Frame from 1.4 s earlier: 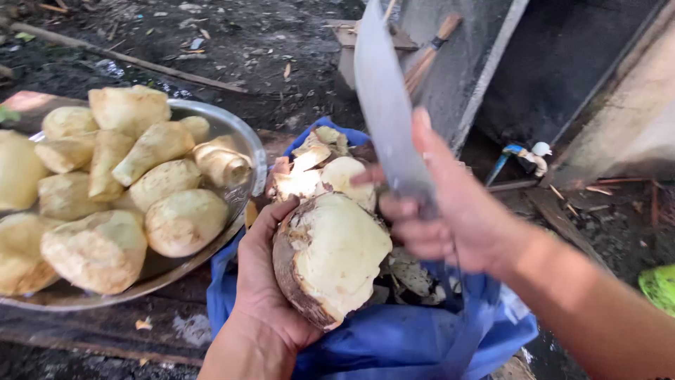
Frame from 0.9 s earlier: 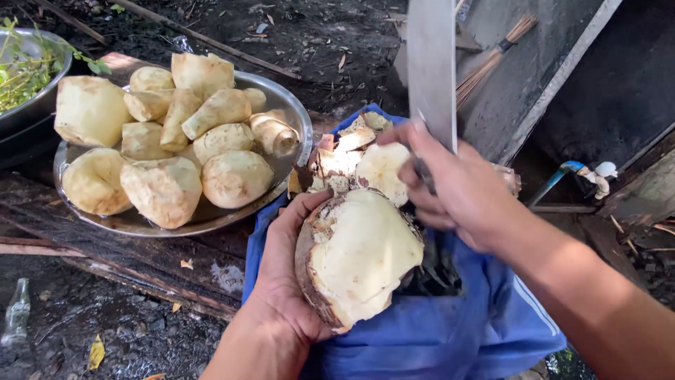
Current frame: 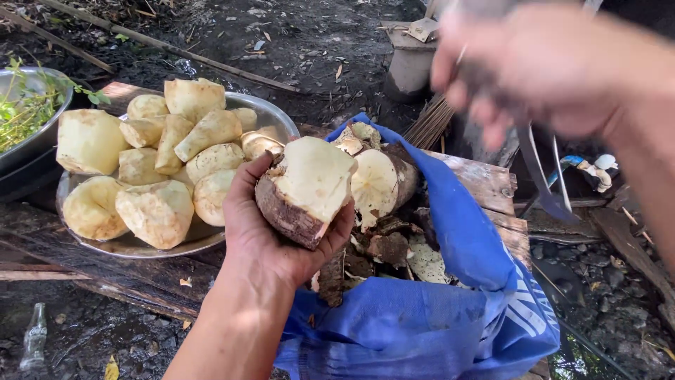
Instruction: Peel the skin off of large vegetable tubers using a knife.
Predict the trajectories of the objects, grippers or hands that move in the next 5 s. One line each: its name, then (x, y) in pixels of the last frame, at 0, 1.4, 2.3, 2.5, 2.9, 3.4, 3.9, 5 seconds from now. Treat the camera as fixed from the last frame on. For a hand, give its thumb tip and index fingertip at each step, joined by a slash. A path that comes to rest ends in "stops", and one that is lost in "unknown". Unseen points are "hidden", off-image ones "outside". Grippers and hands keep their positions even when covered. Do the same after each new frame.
large steel knife: (487, 37) (331, 204) (342, 114) (351, 120) (421, 155) (320, 199) (339, 215) (364, 135)
large partly peeled tuber: (307, 191) (322, 186) (325, 185) (333, 199) (314, 211) (324, 205) (327, 205) (333, 211)
left hand: (264, 157)/(308, 149) (262, 150)/(322, 145) (277, 130)/(320, 131) (289, 142)/(332, 145) (266, 161)/(332, 159) (280, 150)/(340, 158) (303, 172)/(354, 196) (306, 173)/(365, 190)
right hand: (447, 40)/(444, 84) (384, 241)/(373, 141) (384, 136)/(355, 173) (393, 136)/(382, 196) (439, 125)/(391, 176) (383, 230)/(371, 124) (382, 237)/(356, 143) (432, 143)/(430, 213)

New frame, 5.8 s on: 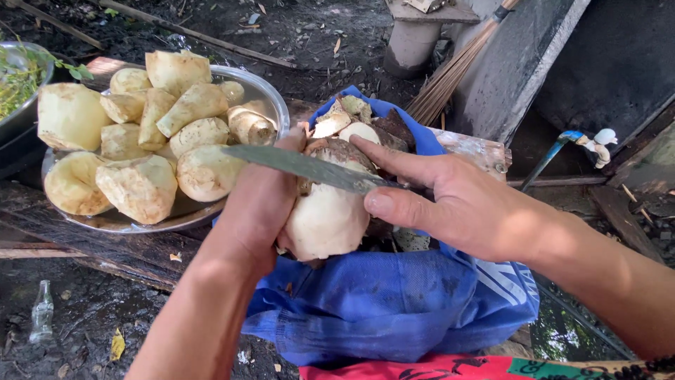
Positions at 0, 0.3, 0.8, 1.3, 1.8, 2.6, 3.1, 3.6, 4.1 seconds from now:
large steel knife: (329, 173) (305, 125) (306, 134) (345, 126) (332, 118) (298, 146) (331, 140) (335, 136) (333, 147)
large partly peeled tuber: (326, 201) (324, 192) (327, 200) (315, 207) (302, 196) (311, 211) (325, 214) stops
left hand: (297, 127)/(334, 151) (287, 122)/(313, 132) (290, 134)/(302, 143) (281, 145)/(310, 160) (249, 145)/(294, 141) (270, 155)/(307, 155) (287, 158)/(323, 160) (294, 161)/(327, 165) (292, 162)/(322, 164)
right hand: (376, 203)/(360, 145) (356, 168)/(349, 141) (350, 166)/(339, 164) (378, 135)/(367, 188) (387, 138)/(375, 192) (363, 184)/(321, 184) (363, 151)/(361, 212) (365, 153)/(375, 218) (349, 175)/(335, 213)

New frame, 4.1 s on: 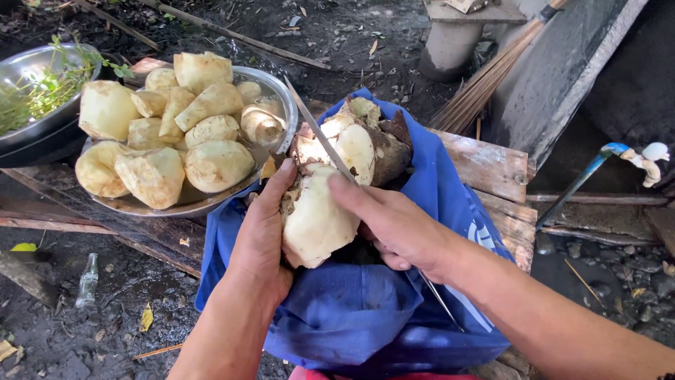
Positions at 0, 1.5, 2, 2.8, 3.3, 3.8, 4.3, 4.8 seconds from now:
large steel knife: (329, 150) (337, 159) (334, 158) (334, 157) (334, 156) (338, 138) (387, 187) (376, 125)
large partly peeled tuber: (319, 214) (318, 219) (316, 218) (315, 217) (314, 214) (312, 202) (333, 162) (315, 150)
left hand: (288, 163)/(321, 166) (288, 168)/(324, 175) (286, 167)/(319, 174) (286, 166)/(319, 173) (284, 166)/(319, 169) (279, 150)/(314, 154) (271, 119)/(306, 120) (257, 113)/(327, 116)
right hand: (340, 177)/(331, 214) (351, 202)/(343, 231) (348, 197)/(340, 231) (347, 199)/(335, 228) (347, 196)/(338, 225) (355, 173)/(354, 207) (372, 139)/(339, 187) (386, 132)/(376, 189)

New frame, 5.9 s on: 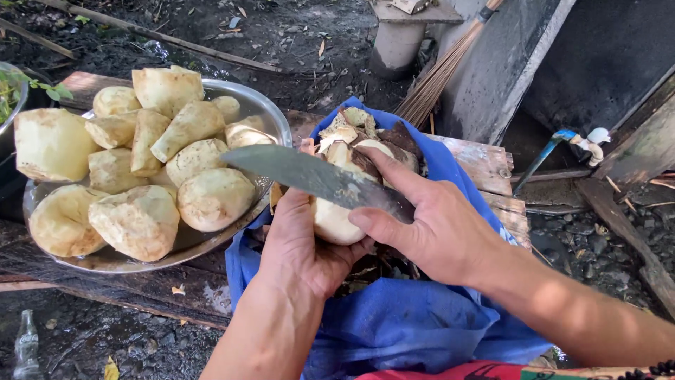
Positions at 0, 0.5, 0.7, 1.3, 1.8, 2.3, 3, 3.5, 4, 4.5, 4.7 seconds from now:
large steel knife: (332, 183) (333, 170) (341, 94) (331, 156) (372, 118) (338, 136) (337, 125) (334, 142) (333, 175) (341, 150) (341, 153)
large partly peeled tuber: (344, 195) (344, 198) (337, 187) (332, 192) (335, 193) (332, 197) (327, 208) (322, 226) (322, 234) (319, 231) (325, 237)
left hand: (301, 148)/(338, 156) (303, 158)/(339, 160) (309, 155)/(305, 158) (299, 151)/(333, 156) (305, 149)/(336, 152) (299, 150)/(338, 153) (304, 154)/(347, 166) (304, 177)/(338, 192) (305, 189)/(337, 188) (319, 199)/(341, 192) (327, 203)/(353, 195)
right hand: (360, 220)/(369, 149) (370, 208)/(374, 152) (386, 145)/(375, 197) (388, 199)/(364, 141) (427, 149)/(437, 224) (411, 182)/(411, 227) (396, 171)/(382, 212) (384, 168)/(389, 232) (412, 202)/(419, 246) (405, 182)/(428, 245) (399, 186)/(385, 225)

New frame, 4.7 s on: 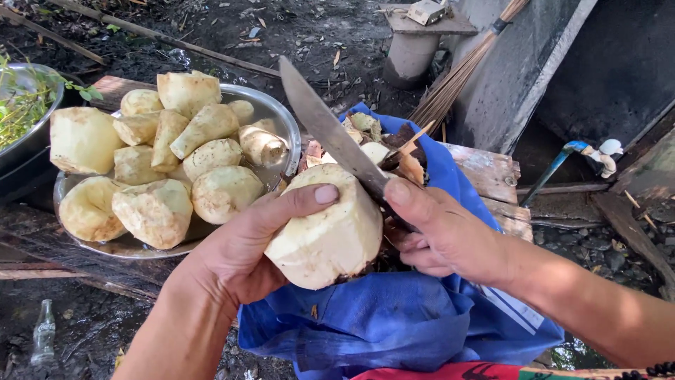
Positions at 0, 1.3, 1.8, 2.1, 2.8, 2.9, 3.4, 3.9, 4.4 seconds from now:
large steel knife: (343, 148) (324, 108) (314, 205) (299, 185) (319, 139) (322, 118) (330, 139) (384, 163) (370, 146)
large partly peeled tuber: (324, 226) (329, 200) (329, 187) (326, 182) (336, 203) (335, 201) (334, 217) (326, 221) (331, 233)
left hand: (325, 192)/(353, 188) (289, 165)/(337, 155) (265, 134)/(333, 140) (270, 144)/(329, 140) (340, 179)/(325, 164) (351, 181)/(315, 168) (348, 187)/(309, 187) (341, 211)/(321, 178) (251, 141)/(251, 134)
right hand: (396, 180)/(383, 219) (398, 186)/(386, 160) (349, 255)/(361, 120) (330, 233)/(343, 122) (367, 183)/(342, 153) (381, 170)/(342, 176) (376, 174)/(340, 191) (400, 148)/(376, 197) (359, 189)/(360, 207)

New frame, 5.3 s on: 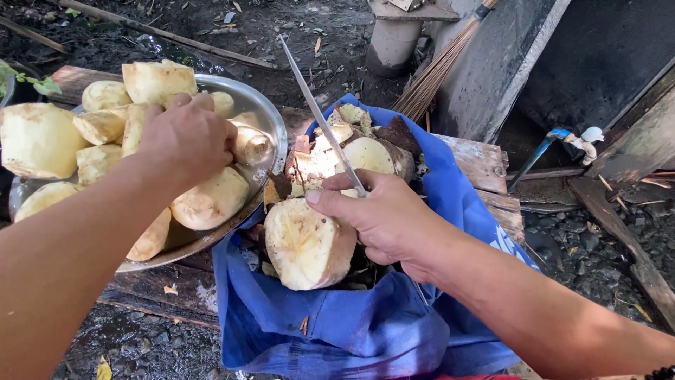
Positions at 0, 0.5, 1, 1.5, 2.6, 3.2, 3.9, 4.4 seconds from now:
large steel knife: (334, 145) (359, 143) (390, 113) (303, 200) (306, 209) (298, 159) (360, 151) (301, 166)
large partly peeled tuber: (310, 242) (310, 242) (318, 225) (310, 225) (324, 232) (329, 223) (307, 224) (305, 220)
left hand: (229, 155)/(228, 145) (327, 150)/(318, 144) (359, 249)/(292, 195) (328, 223)/(312, 169) (344, 231)/(340, 203) (367, 250)/(301, 198) (331, 221)/(289, 181) (336, 213)/(294, 184)
right hand: (313, 196)/(322, 195) (338, 197)/(335, 194) (392, 127)/(364, 160) (343, 231)/(357, 162) (337, 231)/(342, 186) (330, 178)/(342, 204) (385, 147)/(351, 192) (332, 198)/(333, 162)

